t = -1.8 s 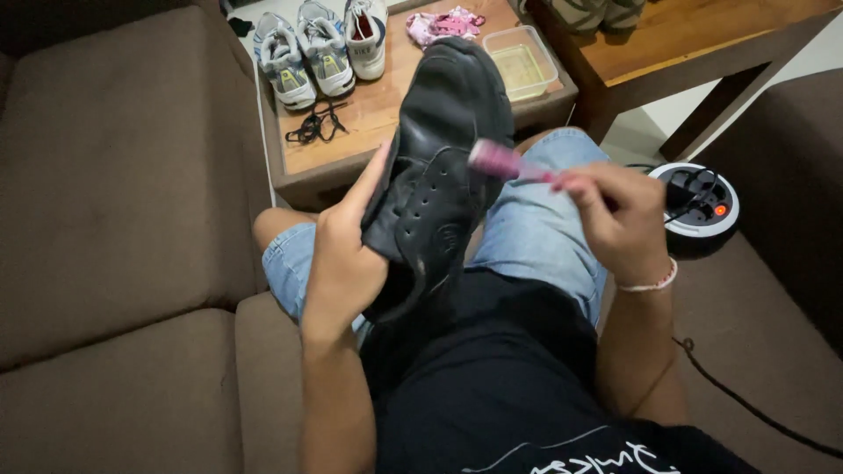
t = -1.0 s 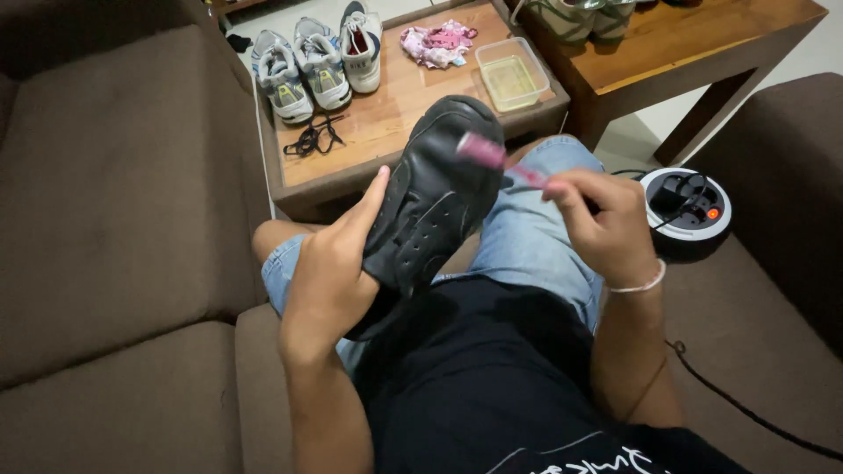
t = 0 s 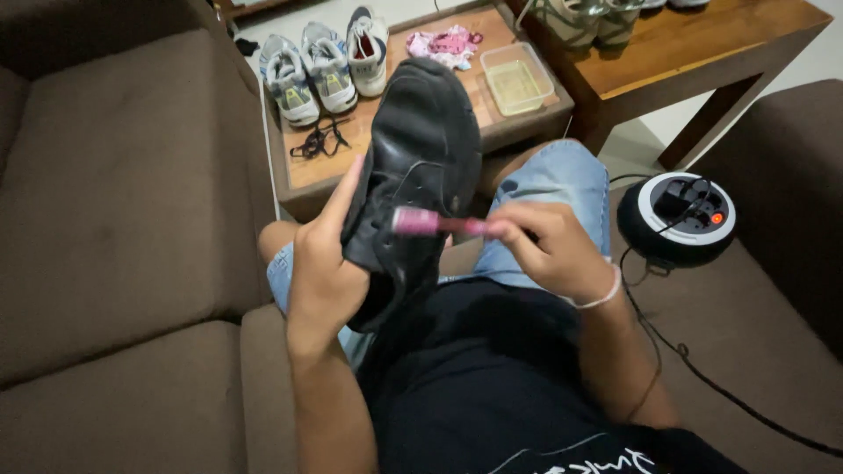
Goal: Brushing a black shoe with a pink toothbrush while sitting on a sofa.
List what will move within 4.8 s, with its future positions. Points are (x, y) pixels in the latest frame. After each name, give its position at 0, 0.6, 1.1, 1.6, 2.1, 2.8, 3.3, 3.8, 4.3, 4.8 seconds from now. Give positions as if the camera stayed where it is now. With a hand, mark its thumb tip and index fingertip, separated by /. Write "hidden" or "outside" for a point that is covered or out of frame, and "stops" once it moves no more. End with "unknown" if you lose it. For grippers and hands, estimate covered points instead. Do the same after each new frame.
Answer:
black leather shoe: (411, 188) (411, 193) (421, 198) (420, 190) (422, 196) (416, 191) (424, 190) (427, 193) (427, 197) (443, 222)
pink toothbrush: (458, 225) (482, 245) (500, 234) (490, 225) (497, 200) (485, 264) (474, 271) (471, 259) (490, 238) (510, 211)
left hand: (373, 221)/(357, 151) (379, 216)/(357, 155) (398, 225)/(373, 155) (395, 217)/(376, 152) (394, 219)/(377, 156) (387, 214)/(367, 155) (386, 226)/(373, 157) (382, 232)/(373, 161) (381, 234)/(371, 161) (376, 269)/(401, 181)
right hand: (490, 227)/(484, 237) (516, 242)/(509, 243) (533, 232)/(519, 237) (521, 222)/(512, 225) (525, 205)/(515, 212) (511, 252)/(509, 261) (500, 259)/(496, 263) (501, 250)/(499, 260) (519, 236)/(512, 242) (542, 219)/(535, 233)

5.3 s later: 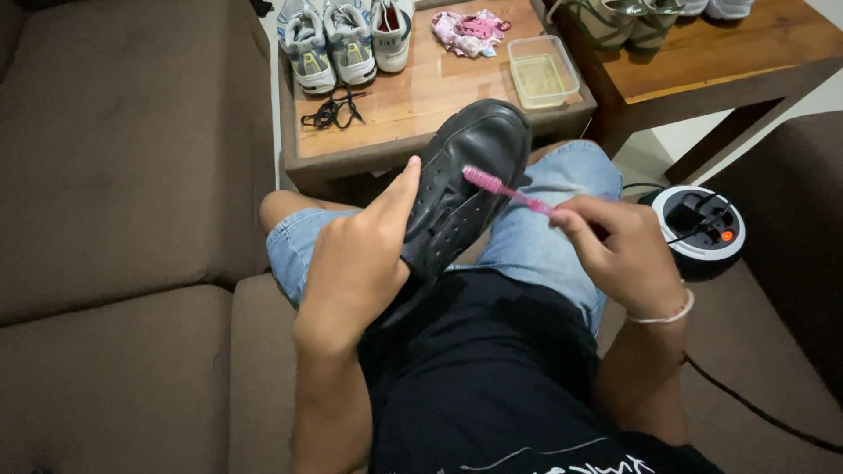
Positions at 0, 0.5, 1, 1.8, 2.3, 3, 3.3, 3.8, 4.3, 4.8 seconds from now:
black leather shoe: (454, 204) (451, 200) (449, 194) (460, 184) (454, 170) (447, 164) (437, 147) (443, 139) stops
pink toothbrush: (518, 196) (509, 182) (523, 180) (543, 213) (512, 233) (516, 220) (490, 233) (479, 223) (481, 205) (495, 186)
left hand: (380, 251)/(415, 160) (373, 245)/(409, 160) (371, 249)/(405, 153) (380, 244)/(389, 128) (412, 201)/(383, 122) (406, 190)/(385, 119) (391, 197)/(373, 117) (418, 188)/(375, 125) (453, 196)/(378, 129) (435, 183)/(381, 126)
right hand: (552, 216)/(548, 229) (539, 203)/(529, 203) (563, 199)/(548, 211) (576, 214)/(563, 225) (545, 232)/(534, 235) (550, 226)/(537, 236) (527, 238)/(519, 241) (519, 233)/(505, 241) (522, 220)/(510, 224) (533, 206)/(521, 205)

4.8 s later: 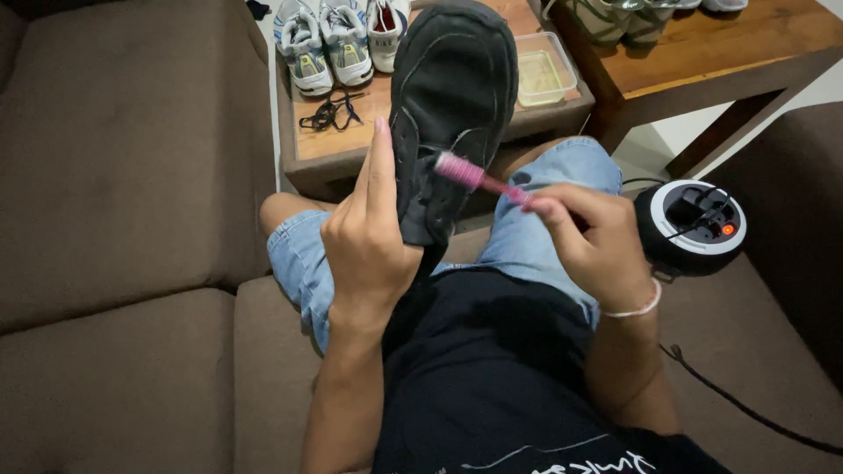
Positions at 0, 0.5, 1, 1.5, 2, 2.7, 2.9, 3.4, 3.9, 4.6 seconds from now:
black leather shoe: (445, 134) (451, 137) (456, 136) (459, 141) (462, 142) (441, 159) (440, 161) (462, 169) stops
pink toothbrush: (494, 184) (515, 185) (515, 183) (525, 177) (524, 178) (497, 240) (497, 265) (507, 249) (514, 229) (555, 123)
left hand: (434, 183)/(379, 127) (424, 186)/(380, 125) (429, 190)/(382, 126) (436, 191)/(385, 128) (429, 192)/(390, 130) (417, 180)/(388, 117) (414, 176)/(388, 116) (428, 188)/(409, 119) (440, 201)/(401, 123) (421, 198)/(399, 125)
right hand: (532, 204)/(521, 203) (548, 200)/(535, 202) (543, 197)/(530, 207) (552, 197)/(539, 201) (551, 195)/(540, 200) (533, 237)/(521, 236) (532, 256)/(525, 257) (543, 243)/(532, 242) (550, 231)/(535, 227) (594, 140)/(578, 148)

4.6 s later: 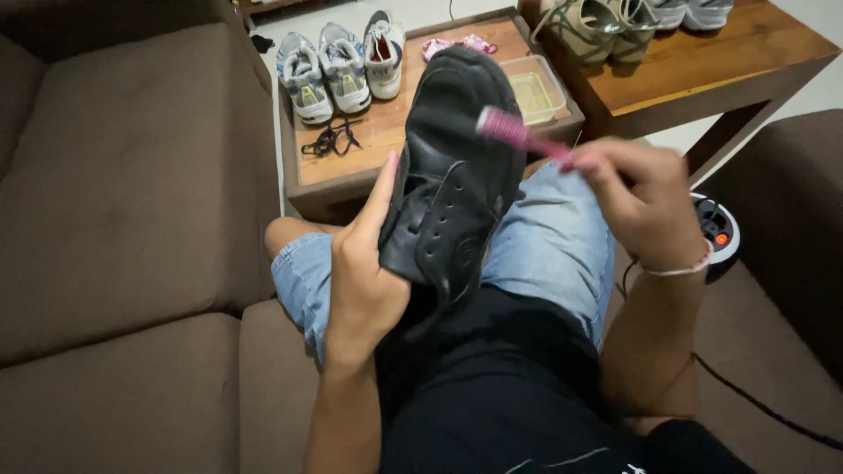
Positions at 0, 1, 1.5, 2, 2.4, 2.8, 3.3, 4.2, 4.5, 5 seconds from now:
black leather shoe: (450, 194) (449, 214) (436, 205) (416, 202) (420, 208) (403, 210) (423, 225) (435, 223) (439, 230) (452, 237)
pink toothbrush: (537, 144) (557, 151) (534, 169) (504, 210) (491, 219) (477, 255) (510, 215) (520, 202) (526, 212) (548, 189)
left hand: (412, 218)/(389, 151) (419, 238)/(388, 159) (417, 218)/(375, 133) (404, 205)/(362, 135) (396, 207)/(370, 146) (370, 196)/(355, 147) (407, 213)/(401, 160) (410, 218)/(389, 155) (413, 233)/(385, 161) (424, 244)/(403, 170)
right hand: (575, 158)/(561, 166) (594, 195)/(585, 151) (574, 201)/(561, 171) (546, 218)/(516, 203) (521, 240)/(500, 212) (518, 266)/(485, 255) (546, 231)/(516, 212) (552, 228)/(542, 200) (558, 236)/(540, 211) (575, 219)/(568, 187)

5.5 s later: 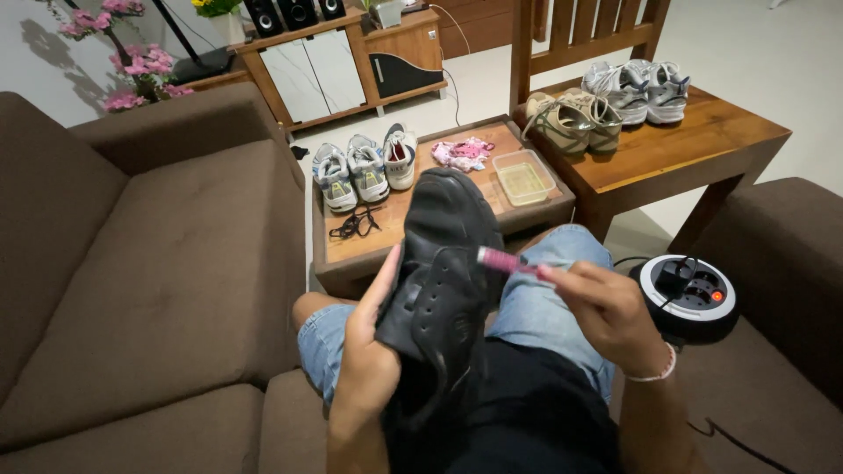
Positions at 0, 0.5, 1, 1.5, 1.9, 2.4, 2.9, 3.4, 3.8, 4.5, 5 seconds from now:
pink toothbrush: (524, 267) (485, 320) (508, 306) (515, 265) (495, 317) (483, 348) (516, 273) (518, 274) (506, 307) (509, 302) (518, 291)
right hand: (557, 290)/(541, 264) (527, 325)/(500, 311) (547, 317)/(523, 299) (546, 284)/(535, 255) (537, 324)/(509, 303) (531, 333)/(495, 327) (548, 289)/(529, 268) (549, 288)/(530, 267) (544, 304)/(517, 296) (542, 305)/(518, 295) (555, 310)/(527, 291)

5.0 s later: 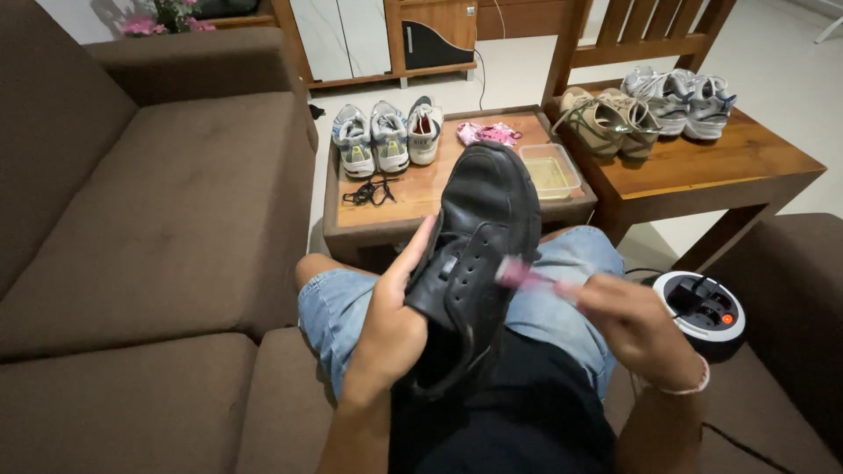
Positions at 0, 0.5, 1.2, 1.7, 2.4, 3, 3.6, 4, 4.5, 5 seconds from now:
black leather shoe: (474, 267) (474, 268) (477, 272) (478, 274) (476, 273) (475, 270) (476, 270) (469, 265) (456, 261) (470, 268)
pink toothbrush: (544, 282) (543, 270) (529, 309) (539, 283) (546, 264) (522, 302) (536, 277) (520, 337) (510, 323) (546, 261)
right hand: (580, 307)/(555, 283) (571, 289)/(557, 262) (568, 316)/(539, 296) (571, 304)/(552, 278) (578, 289)/(564, 263) (562, 306)/(538, 284) (572, 295)/(553, 266) (565, 325)/(531, 318) (557, 320)/(524, 313) (576, 279)/(557, 253)

